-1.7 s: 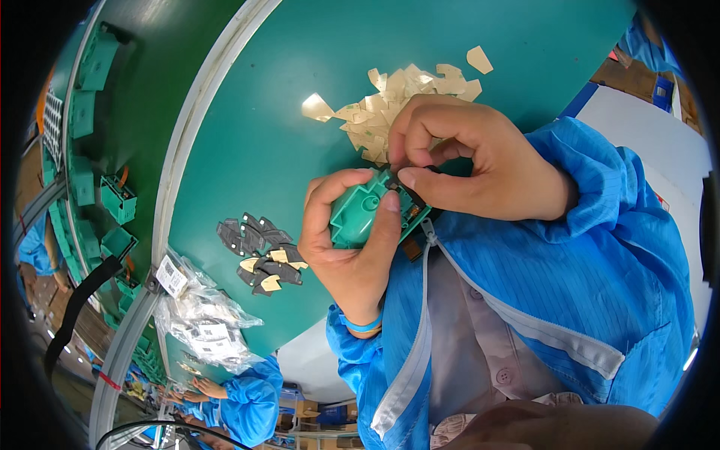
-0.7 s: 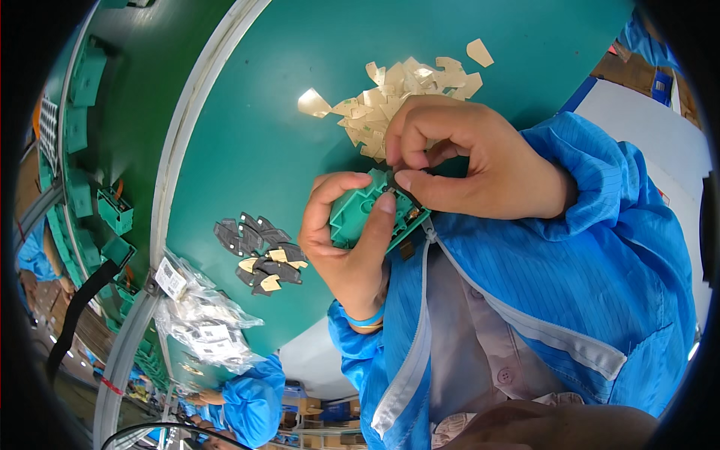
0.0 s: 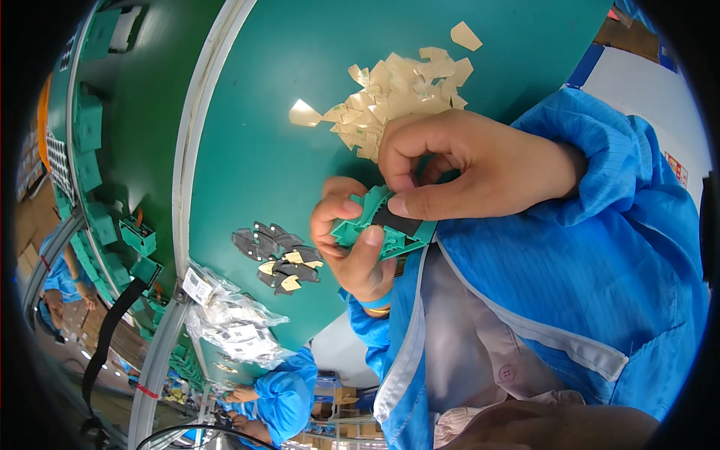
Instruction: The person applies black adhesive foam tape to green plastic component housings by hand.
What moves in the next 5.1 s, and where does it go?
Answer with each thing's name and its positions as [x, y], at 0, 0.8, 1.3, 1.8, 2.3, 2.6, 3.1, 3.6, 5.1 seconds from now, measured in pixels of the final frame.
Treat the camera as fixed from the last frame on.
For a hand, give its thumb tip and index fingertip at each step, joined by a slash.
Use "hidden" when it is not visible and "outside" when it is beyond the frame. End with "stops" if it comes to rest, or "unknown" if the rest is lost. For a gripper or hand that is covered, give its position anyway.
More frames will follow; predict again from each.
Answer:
green plastic housing: [380, 225] [400, 226] [399, 226] [394, 226] [392, 227] [391, 227] [400, 233] [384, 259] [113, 177]
black adhesive piece: [396, 219] [403, 231] [403, 231] [398, 234] [397, 233] [397, 233] [391, 240] [368, 255] [94, 182]
left hand: [379, 230]/[350, 204] [379, 251]/[356, 219] [378, 253]/[358, 221] [377, 253]/[358, 220] [378, 256]/[356, 224] [376, 255]/[355, 224] [368, 261]/[348, 230] [336, 274]/[321, 237] [278, 239]/[260, 242]
right hand: [405, 209]/[415, 199] [407, 225]/[425, 212] stops

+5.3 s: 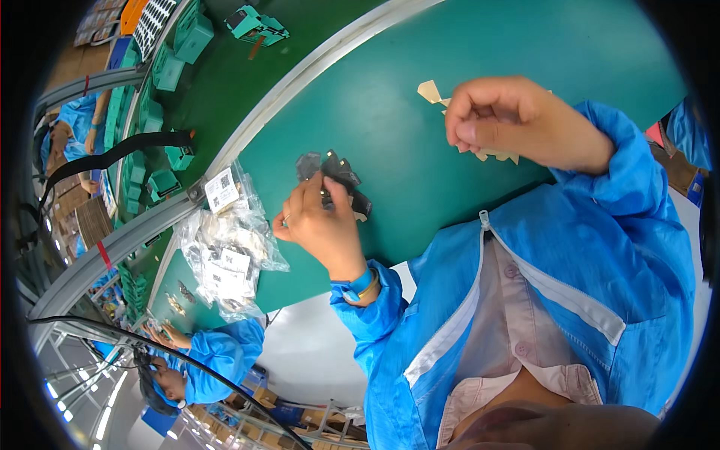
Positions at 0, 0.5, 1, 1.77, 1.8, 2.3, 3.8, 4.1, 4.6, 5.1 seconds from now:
black adhesive piece with orange underside: hidden [405, 162] [454, 147] [455, 154] [456, 153] [453, 155] [442, 145] [460, 136] [444, 146] [445, 147]
beige backing paper scrap: hidden hidden hidden hidden hidden hidden [444, 156] [468, 151] [458, 142] [450, 142]
left hand: [334, 178]/[324, 175] [399, 169]/[395, 154] [457, 166]/[448, 145] [464, 162]/[455, 157] [463, 161]/[455, 157] [463, 163]/[454, 159] [445, 162]/[444, 148] [459, 166]/[451, 144] [444, 157]/[437, 144] [450, 159]/[432, 148]
right hand: [463, 136]/[457, 143] [463, 174]/[454, 155] [489, 164]/[485, 144] [485, 167]/[482, 148] [485, 168]/[483, 149] [484, 171]/[480, 152] [488, 144]/[486, 135] [481, 142]/[480, 137] [480, 141]/[482, 123] [469, 155]/[469, 143]

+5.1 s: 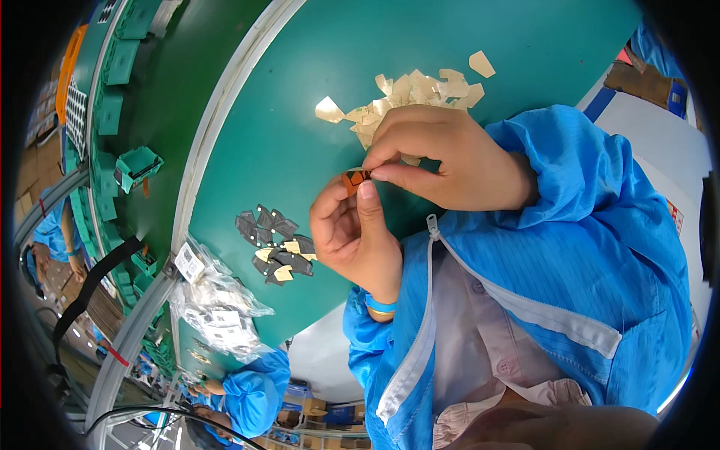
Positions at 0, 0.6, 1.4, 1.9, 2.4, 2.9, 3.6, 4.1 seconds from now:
black adhesive piece with orange underside: [356, 179] [363, 184] [364, 186] outside hidden hidden hidden outside
left hand: [366, 189]/[342, 185] [366, 198]/[344, 194] [369, 205]/[399, 203] [371, 157]/[370, 151] [359, 144]/[339, 125] [353, 136]/[320, 118] [326, 119]/[285, 110] [355, 123]/[303, 109]

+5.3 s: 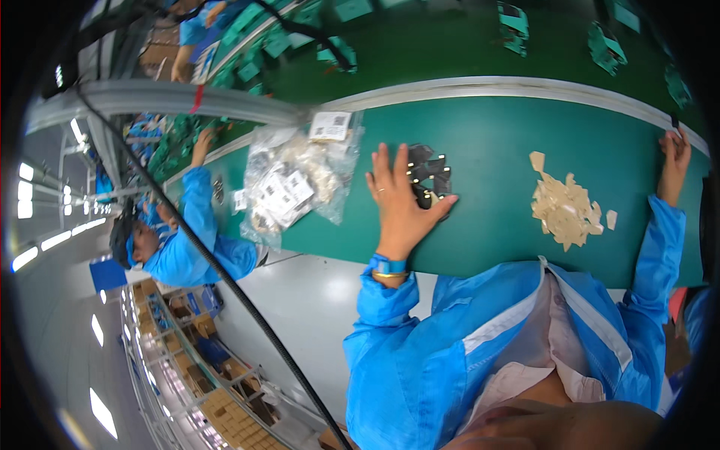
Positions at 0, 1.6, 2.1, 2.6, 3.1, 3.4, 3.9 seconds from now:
black adhesive piece with orange underside: [675, 121] hidden [454, 146] [350, 167] [405, 123] [467, 100] [543, 147]
large clear plastic bag: [285, 191] [286, 191] [279, 209] [281, 204] [314, 217] [341, 228] [407, 254]
left hand: [448, 200]/[404, 149] [310, 181]/[279, 172] [296, 210]/[288, 193] [313, 203]/[308, 199] [317, 98]/[316, 96] [356, 76]/[356, 73] [381, 188]/[382, 179]
right hand: [670, 135]/[676, 127] [678, 158]/[682, 134] [515, 194]/[479, 139] [357, 168]/[352, 157] [430, 160]/[414, 120] [495, 182]/[475, 105] [548, 255]/[558, 157]

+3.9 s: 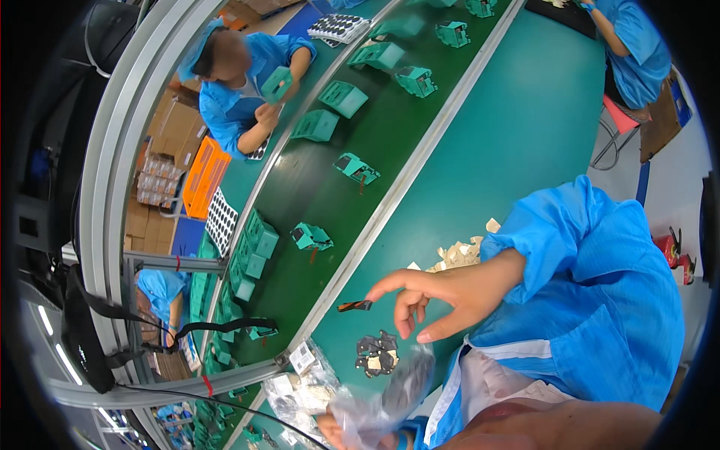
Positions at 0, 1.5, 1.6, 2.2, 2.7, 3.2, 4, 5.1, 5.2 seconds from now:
black adhesive piece with orange underside: [354, 305] [405, 264] [409, 262] [424, 312] [426, 357] [433, 353] [416, 346] [428, 300] [430, 276]
large clear plastic bag: [385, 399] [399, 282] [399, 280] [416, 295] [444, 334] [447, 333] [440, 338] stops
left hand: [337, 379]/[338, 373] [414, 294]/[413, 298] [417, 292]/[416, 296] [453, 323]/[440, 337] [474, 366]/[463, 378] [479, 364]/[450, 390] [470, 356]/[445, 370] [476, 366]/[443, 396] [478, 371]/[439, 397]
right hand: [424, 339]/[370, 296] [424, 295]/[406, 256] [421, 293]/[407, 254] [443, 327]/[421, 302] [469, 362]/[430, 341] [476, 347]/[440, 339] [470, 350]/[412, 336] [478, 316]/[426, 298] [481, 305]/[431, 278]

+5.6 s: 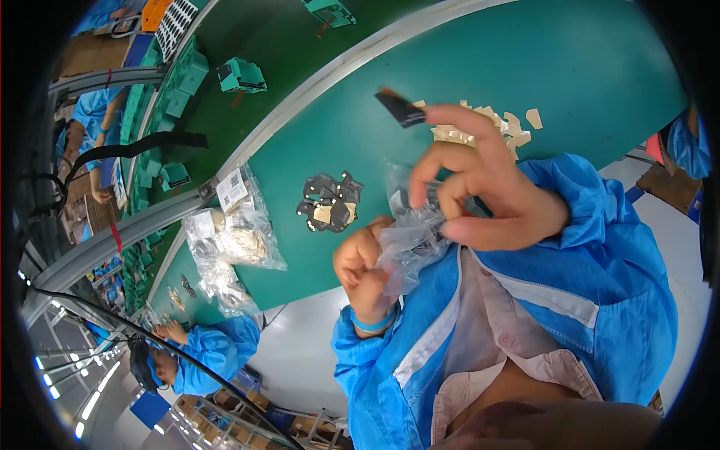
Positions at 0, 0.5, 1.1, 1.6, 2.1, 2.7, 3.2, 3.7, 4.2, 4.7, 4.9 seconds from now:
black adhesive piece with orange underside: [401, 108] [344, 121] [423, 170] [381, 137] [369, 98] [376, 125] [382, 131] [384, 148] [387, 146] [393, 135] [434, 82]
large clear plastic bag: [414, 234] [418, 234] [443, 244] [419, 243] [380, 203] [385, 218] [393, 229] [395, 244] [396, 241] [415, 229] [369, 251]
small clear packet of beige-backed pieces: hidden hidden hidden hidden [409, 220] [396, 246] [386, 267] [226, 243] [269, 175] [254, 198] [254, 198]
left hand: [390, 260]/[370, 270] [438, 248]/[372, 232] [402, 296]/[424, 261] [381, 294]/[382, 280] [396, 260]/[404, 242] [425, 251]/[423, 221] [330, 286]/[325, 259] [210, 236]/[197, 224] [261, 194]/[238, 184] [440, 269]/[387, 206] [338, 275]/[334, 264]
right hand: [457, 244]/[412, 147] [424, 216]/[366, 128] [499, 240]/[443, 167] [480, 206]/[410, 134] [425, 195]/[386, 113] [428, 220]/[396, 127] [425, 216]/[396, 141] [429, 228]/[400, 148] [434, 224]/[404, 144] [436, 224]/[406, 136] [459, 208]/[436, 88]

